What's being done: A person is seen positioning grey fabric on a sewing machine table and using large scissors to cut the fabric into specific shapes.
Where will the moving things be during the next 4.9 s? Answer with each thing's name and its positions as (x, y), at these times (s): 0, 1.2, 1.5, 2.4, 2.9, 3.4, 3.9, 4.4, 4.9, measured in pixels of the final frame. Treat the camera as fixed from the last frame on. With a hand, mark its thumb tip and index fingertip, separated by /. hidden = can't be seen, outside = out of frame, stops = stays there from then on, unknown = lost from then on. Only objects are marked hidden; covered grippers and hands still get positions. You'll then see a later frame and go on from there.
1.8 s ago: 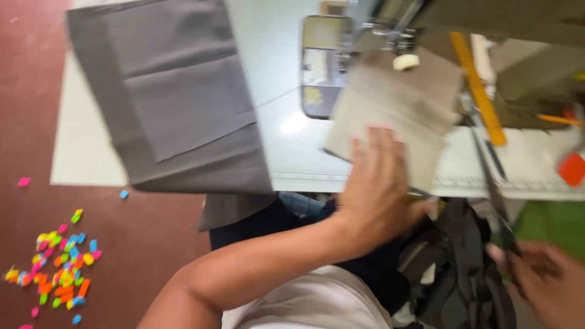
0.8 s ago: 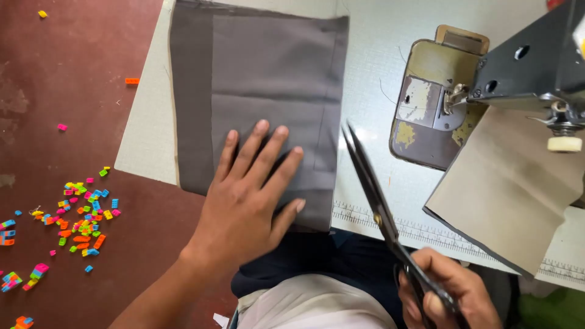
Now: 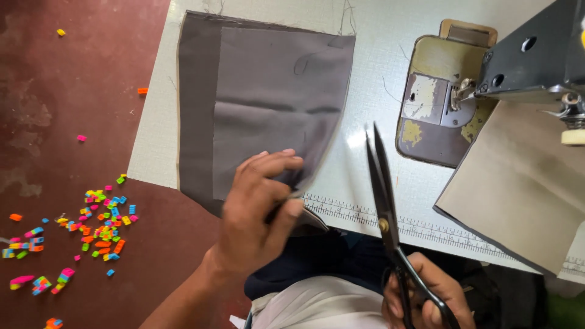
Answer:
grey fabric panel with sewn patch: (263, 119) (270, 148) (281, 138) (281, 83) (292, 139) (322, 160) (342, 160) (348, 138) (353, 142)
large black-handled scissors: (387, 227) (385, 236) (451, 262) (555, 201) outside outside stops
beige fabric piece with grey backing: (516, 183) (516, 183) (516, 183) (516, 183) (516, 183) (555, 191) (564, 175) outside (576, 183)
left hand: (297, 200)/(287, 203) (293, 219)/(282, 189) (326, 134)/(316, 67) (279, 117)/(243, 39) (280, 133)/(271, 50) (296, 153)/(294, 75) (318, 159)/(311, 82) (318, 151)/(312, 78) (331, 167)/(330, 101)
right hand: (425, 300)/(393, 287) (413, 317)/(381, 284) (461, 323)/(449, 321) unknown

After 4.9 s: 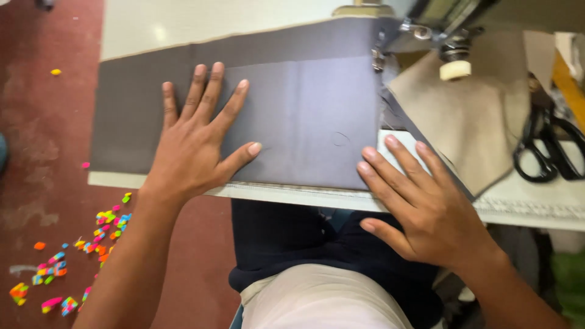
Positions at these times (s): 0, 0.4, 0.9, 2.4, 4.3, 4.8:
grey fabric panel with sewn patch: (270, 114) (266, 113) (269, 110) (270, 115) (267, 96) (266, 99)
beige fabric piece with grey backing: (466, 114) (467, 104) (479, 106) (486, 99) (460, 111) (460, 111)
left hand: (254, 141)/(241, 80) (195, 101)/(194, 69) (343, 129)/(353, 69) (352, 137)/(365, 74) (330, 94)/(324, 35) (334, 108)/(326, 38)
right hand: (360, 222)/(360, 166) (376, 192)/(386, 129) (366, 202)/(372, 141) (372, 126)/(389, 66) unknown

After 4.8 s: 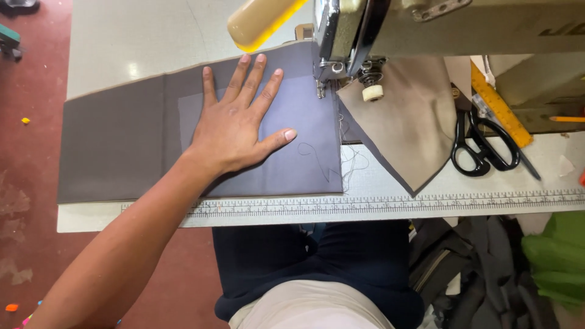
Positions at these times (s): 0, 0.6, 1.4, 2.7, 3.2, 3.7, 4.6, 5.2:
grey fabric panel with sewn patch: (233, 130) (188, 170) (154, 183) (186, 135) (185, 140) (137, 156) (135, 165) (143, 153)
large black-handled scissors: (471, 121) (471, 121) (521, 134) (343, 235) (281, 250) (234, 248) (138, 245) (230, 248)
left hand: (295, 131)/(280, 71) (223, 172)/(194, 116) (225, 179)/(212, 127) (188, 132)/(155, 94) (210, 160)/(185, 110) (134, 229)/(137, 208) (131, 213)/(140, 223) (134, 207)/(146, 218)

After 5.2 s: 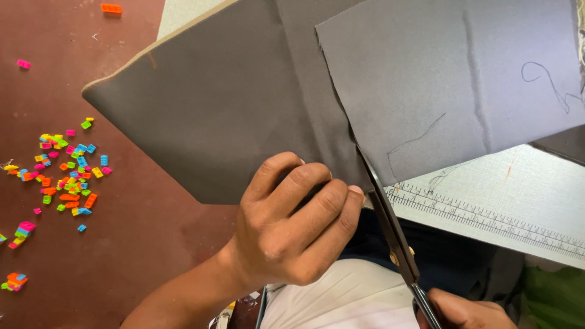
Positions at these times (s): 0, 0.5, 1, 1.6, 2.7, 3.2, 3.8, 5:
grey fabric panel with sewn patch: (411, 87) (408, 80) (412, 75) (419, 74) (418, 62) (420, 60) (433, 48) (427, 51)
large black-handled scissors: (401, 256) (386, 229) (391, 220) (382, 201) (359, 145) (357, 142) (343, 109) (525, 275)
dark grey fabric offcut: hidden hidden hidden hidden hidden hidden (202, 112) (219, 229)
left hand: (350, 180)/(347, 198) (347, 183)/(345, 201) (345, 180)/(344, 198) (341, 183)/(342, 197) (341, 196)/(343, 207) (337, 196)/(342, 204) (346, 198)/(342, 211) (168, 305)/(164, 279)
right hand: (417, 327)/outside (390, 305)/(414, 307) (392, 295)/(422, 302) (389, 284)/(425, 297) (372, 220)/(403, 248) (373, 211)/(405, 241) (356, 179)/(403, 216) outside/(529, 318)

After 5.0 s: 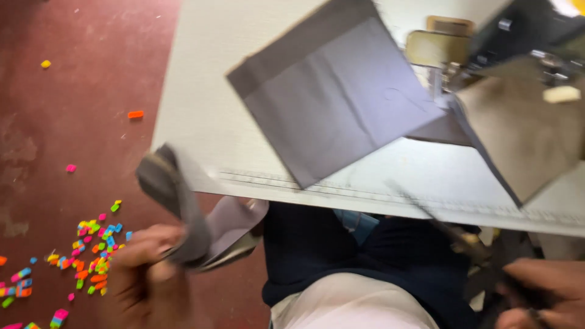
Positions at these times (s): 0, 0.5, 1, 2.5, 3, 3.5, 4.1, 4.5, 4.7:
grey fabric panel with sewn patch: (334, 91) (334, 91) (334, 91) (304, 119) (303, 117) (290, 127) (303, 139) (298, 140) (303, 139)
large black-handled scissors: (471, 245) outside outside hidden hidden (570, 263) (446, 252) (443, 263) (440, 268)
dark grey fabric offcut: (197, 219) (392, 280) outside hidden hidden hidden hidden hidden hidden
right hand: (501, 321)/(505, 293) outside outside unknown

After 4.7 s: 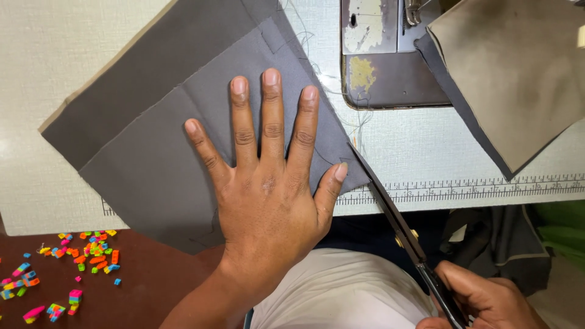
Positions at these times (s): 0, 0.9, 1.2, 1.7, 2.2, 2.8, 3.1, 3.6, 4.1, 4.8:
grey fabric panel with sewn patch: (210, 123) (214, 127) (211, 131) (211, 139) (215, 141) (222, 162) (225, 159) (232, 163) (230, 166) (223, 163)
large black-handled scissors: (407, 238) (404, 227) (403, 225) (393, 209) (398, 217) (393, 210) (400, 218) (388, 210) (396, 213) (395, 197)
left hand: (347, 162)/(313, 88) (355, 174)/(317, 102) (354, 174)/(315, 103) (324, 153)/(267, 69) (330, 163)/(274, 82) (342, 186)/(285, 105) (345, 191)/(290, 112) (347, 201)/(296, 124) stops
right hand: (415, 319)/(445, 307) (405, 312)/(434, 291) (404, 300)/(451, 309) (391, 291)/(444, 282) (400, 298)/(460, 289) (387, 292)/(447, 282) (400, 295)/(436, 294) (377, 296)/(435, 286) (393, 290)/(436, 292) (388, 277)/(438, 273)

